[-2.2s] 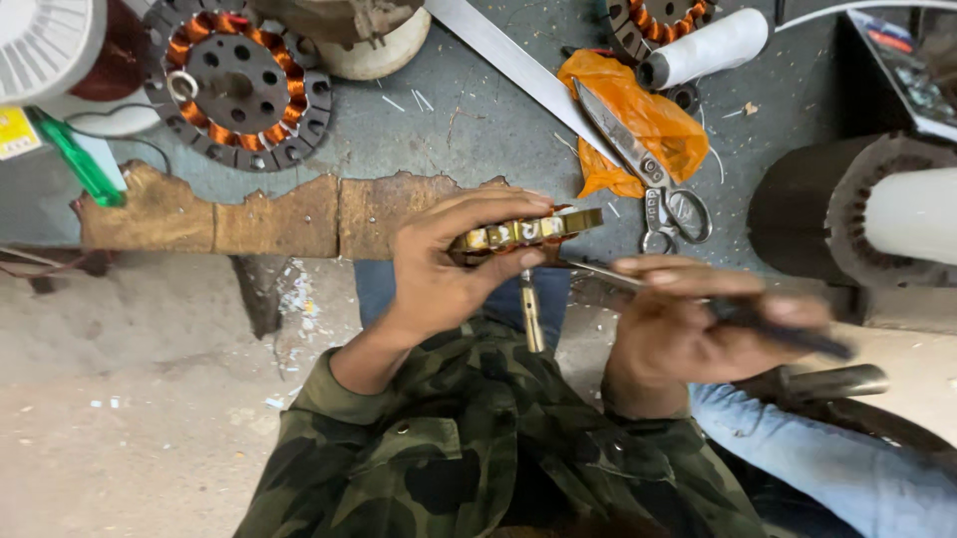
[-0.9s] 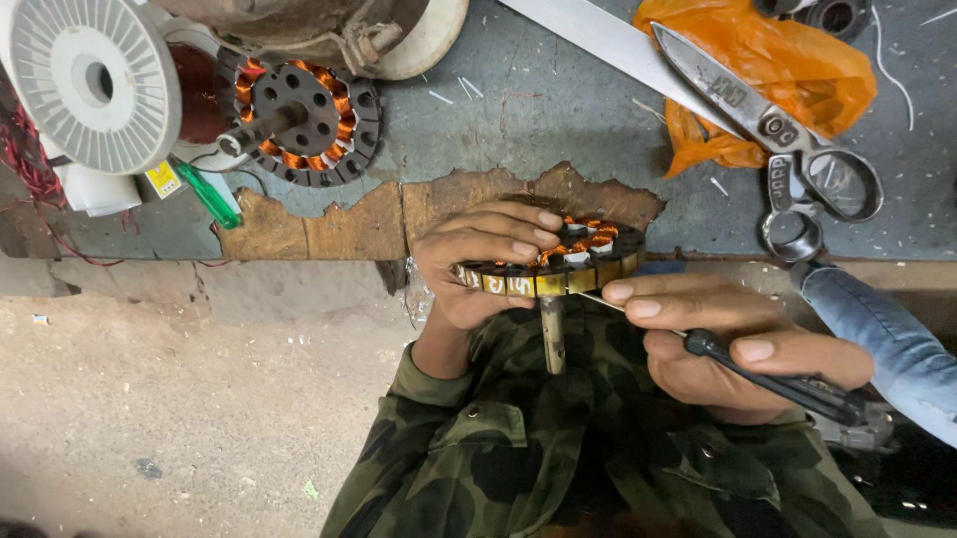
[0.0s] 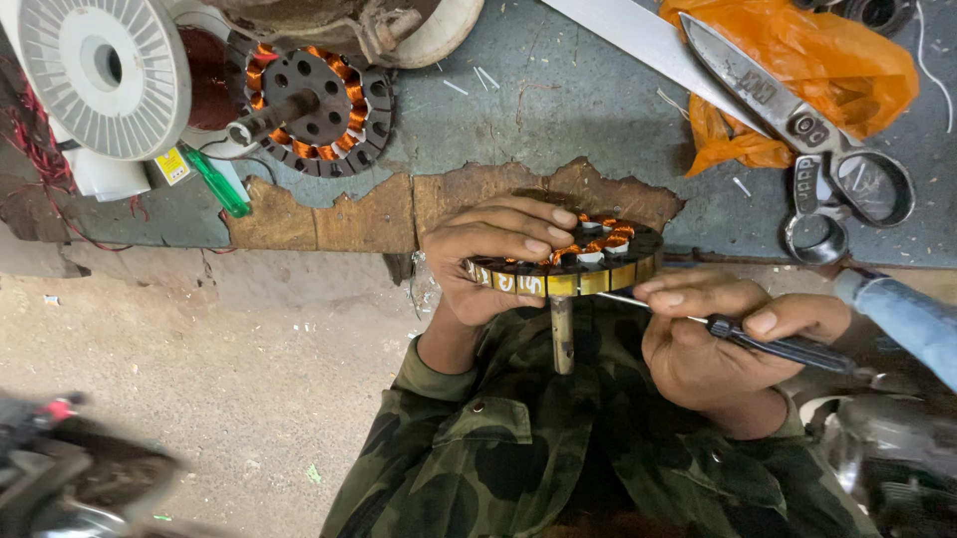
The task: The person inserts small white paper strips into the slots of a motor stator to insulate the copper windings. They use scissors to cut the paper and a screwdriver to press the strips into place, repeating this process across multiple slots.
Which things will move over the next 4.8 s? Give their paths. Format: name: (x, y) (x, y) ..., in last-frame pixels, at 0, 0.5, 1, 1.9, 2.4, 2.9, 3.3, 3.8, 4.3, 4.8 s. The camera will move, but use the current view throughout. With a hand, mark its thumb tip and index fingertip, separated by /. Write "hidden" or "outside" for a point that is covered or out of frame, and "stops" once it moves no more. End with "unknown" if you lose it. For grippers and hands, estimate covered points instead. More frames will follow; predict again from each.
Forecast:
flat copper-wound stator with shaft and white lettering on its gold rim: (562, 271) (565, 268) (568, 260) (574, 249) stops
black-handled screwdriver: (724, 327) (713, 295) (728, 282) (751, 268) (759, 264) (764, 268) (755, 269) (763, 304) (765, 272) (790, 296)
left hand: (544, 303)/(541, 247) (547, 302)/(547, 243) (559, 293)/(558, 233) (568, 288)/(567, 225) (573, 282)/(569, 223) (575, 281)/(571, 226) stops
right hand: (667, 314)/(738, 321) (684, 284)/(740, 286) (698, 277)/(759, 273) (719, 269)/(779, 257) (725, 261)/(779, 248) (733, 262)/(798, 253) (725, 267)/(782, 254) (720, 285)/(810, 297) (730, 266)/(800, 253) (741, 284)/(848, 286)

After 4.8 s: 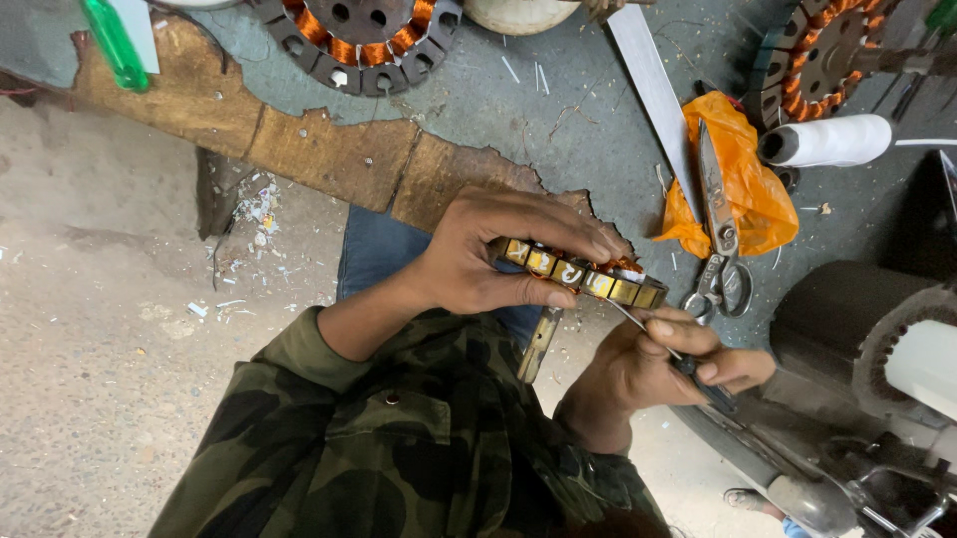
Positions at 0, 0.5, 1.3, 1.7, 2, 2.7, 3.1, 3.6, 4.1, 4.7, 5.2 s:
black-handled screwdriver: (677, 359) (682, 386) (636, 395) (617, 406) (685, 438) (741, 402) (723, 427) (655, 434) (707, 390) (657, 365) (655, 359)
left hand: (570, 305)/(593, 260) (573, 306)/(593, 260) (574, 310)/(598, 262) (572, 308)/(596, 260) (573, 312)/(595, 261) (576, 312)/(601, 262) (589, 308)/(610, 260) (597, 308)/(616, 251) (574, 300)/(595, 245) (566, 288)/(584, 237) (563, 285)/(582, 233)
right hand: (653, 342)/(708, 361) (705, 406)/(725, 395) (609, 380)/(651, 418) (602, 410)/(630, 428) (671, 436)/(730, 446) (721, 379)/(788, 416) (682, 402)/(642, 329) (634, 400)/(632, 293) (680, 367)/(721, 394) (614, 361)/(656, 367) (618, 352)/(657, 359)

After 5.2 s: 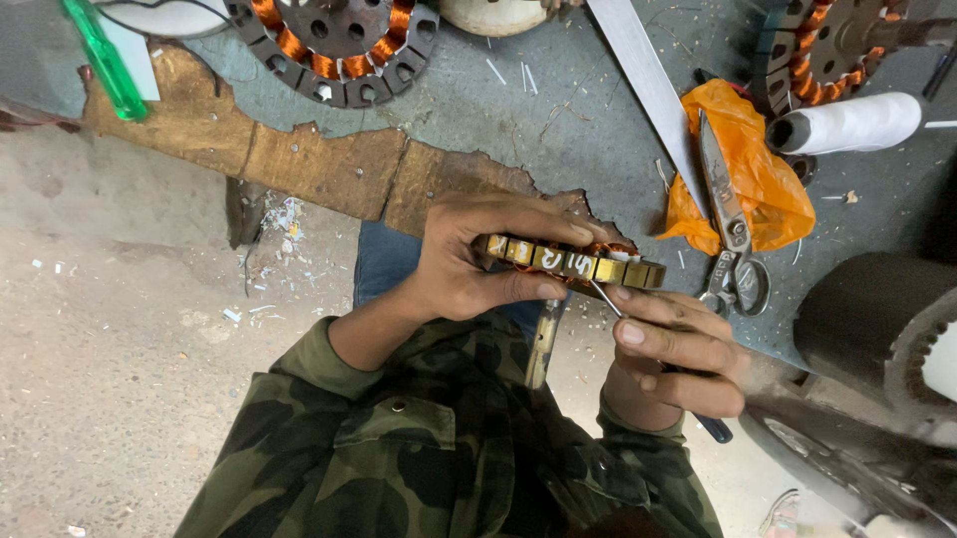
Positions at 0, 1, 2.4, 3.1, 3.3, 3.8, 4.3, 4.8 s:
black-handled screwdriver: (662, 363) (649, 392) (612, 414) (597, 414) (598, 414) (674, 418) (752, 422) (788, 371)
left hand: (558, 291)/(575, 237) (568, 296)/(585, 240) (576, 296)/(594, 242) (579, 296)/(597, 243) (577, 294)/(595, 241) (575, 295)/(595, 242) (577, 304)/(594, 248) (582, 301)/(595, 248)
right hand: (623, 357)/(665, 364) (616, 377)/(646, 382) (562, 396)/(582, 379) (561, 385)/(582, 369) (573, 385)/(590, 359) (585, 394)/(603, 363) (731, 386)/(805, 404) (712, 321)/(780, 342)

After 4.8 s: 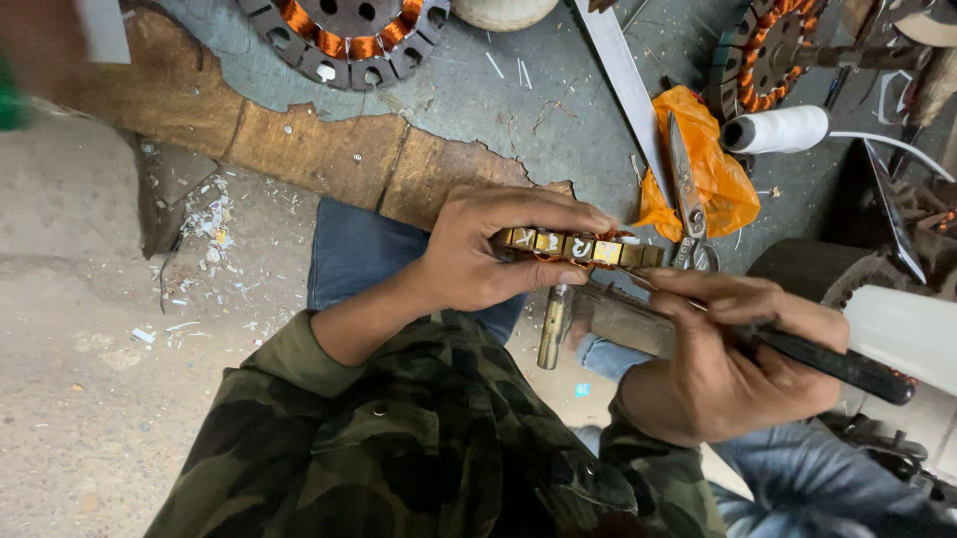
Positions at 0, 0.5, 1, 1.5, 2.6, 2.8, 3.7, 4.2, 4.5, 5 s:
flat copper-wound stator with shaft and white lettering on its gold rim: (580, 248) (590, 240) (581, 239) (573, 250) (574, 265) (574, 266) (584, 267) (589, 275) (595, 278) (596, 276)
black-handled screwdriver: (755, 330) (634, 358) (749, 228) (706, 221) stops
small white paper strip: hidden hidden hidden hidden (587, 299) (588, 301) (606, 300) (614, 305) (611, 303) hidden
left hand: (580, 280)/(596, 229) (595, 269)/(613, 217) (576, 267)/(597, 213) (567, 280)/(585, 224) (570, 290)/(586, 236) (572, 290)/(587, 235) (584, 293)/(603, 242) (590, 295)/(611, 251) stops
right hand: (687, 294)/(746, 307) (591, 340)/(623, 336) (726, 246)/(751, 235) (656, 529)/outside (583, 296)/(602, 311) (584, 298)/(604, 311) (614, 324)/(606, 300) (622, 323)/(610, 297) (628, 319)/(612, 286) (630, 321)/(622, 284)

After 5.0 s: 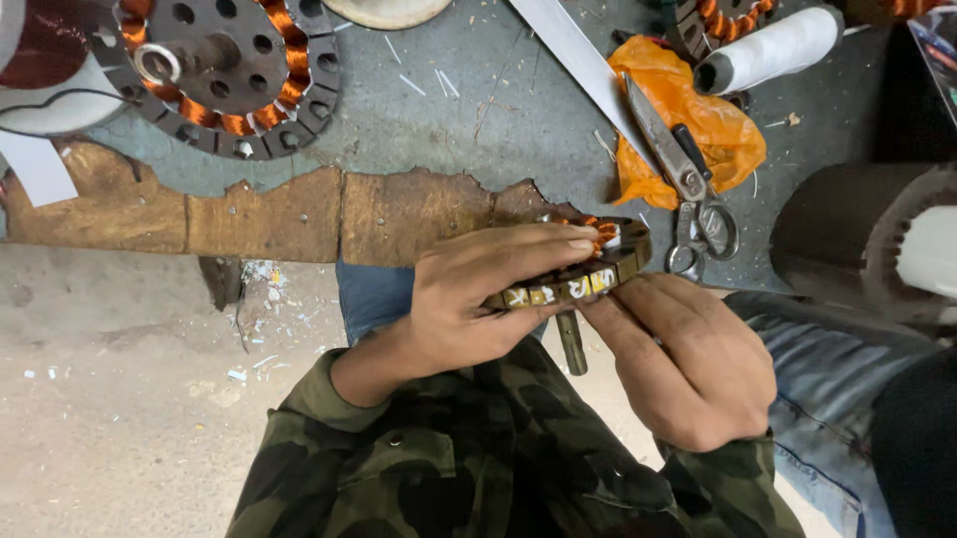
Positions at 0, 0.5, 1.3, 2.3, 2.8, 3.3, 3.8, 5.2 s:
flat copper-wound stator with shaft and white lettering on its gold rim: (571, 275) (572, 270) (545, 311) (555, 301) (557, 296) (539, 261) (528, 262) (554, 276)
black-handled screwdriver: (703, 172) (703, 172) (703, 172) (703, 172) (703, 172) (703, 172) (703, 172) (739, 173)
left hand: (568, 298)/(574, 245) (572, 295)/(577, 243) (522, 373)/(549, 306) (561, 354)/(563, 291) (564, 341)/(574, 272) (545, 302)/(542, 235) (529, 304)/(529, 228) (562, 311)/(540, 246)
right hand: (618, 316)/(592, 283) (617, 312)/(595, 287) (588, 317)/(582, 305) (579, 326)/(623, 296) (570, 324)/(604, 310) (642, 378)/(661, 351) (588, 281)/(626, 233) (743, 190)/(759, 181)

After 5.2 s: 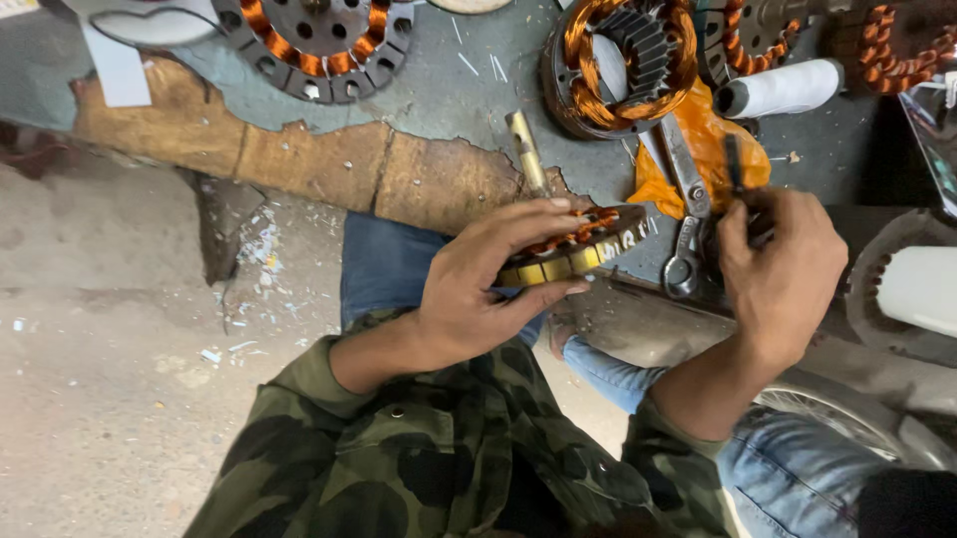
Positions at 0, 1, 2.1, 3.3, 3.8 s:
flat copper-wound stator with shaft and white lettering on its gold rim: (571, 251) (599, 258) (579, 264) (554, 264) (550, 272)
black-handled screwdriver: (740, 202) (765, 287) (713, 345) (784, 182) (784, 182)
left hand: (572, 289)/(564, 218) (609, 300)/(624, 234) (574, 283)/(593, 239) (538, 284)/(551, 243) (535, 298)/(543, 254)
right hand: (742, 217)/(757, 211) (709, 278)/(791, 274) (689, 346)/(729, 337) outside/(703, 525) (569, 346)/(590, 329)

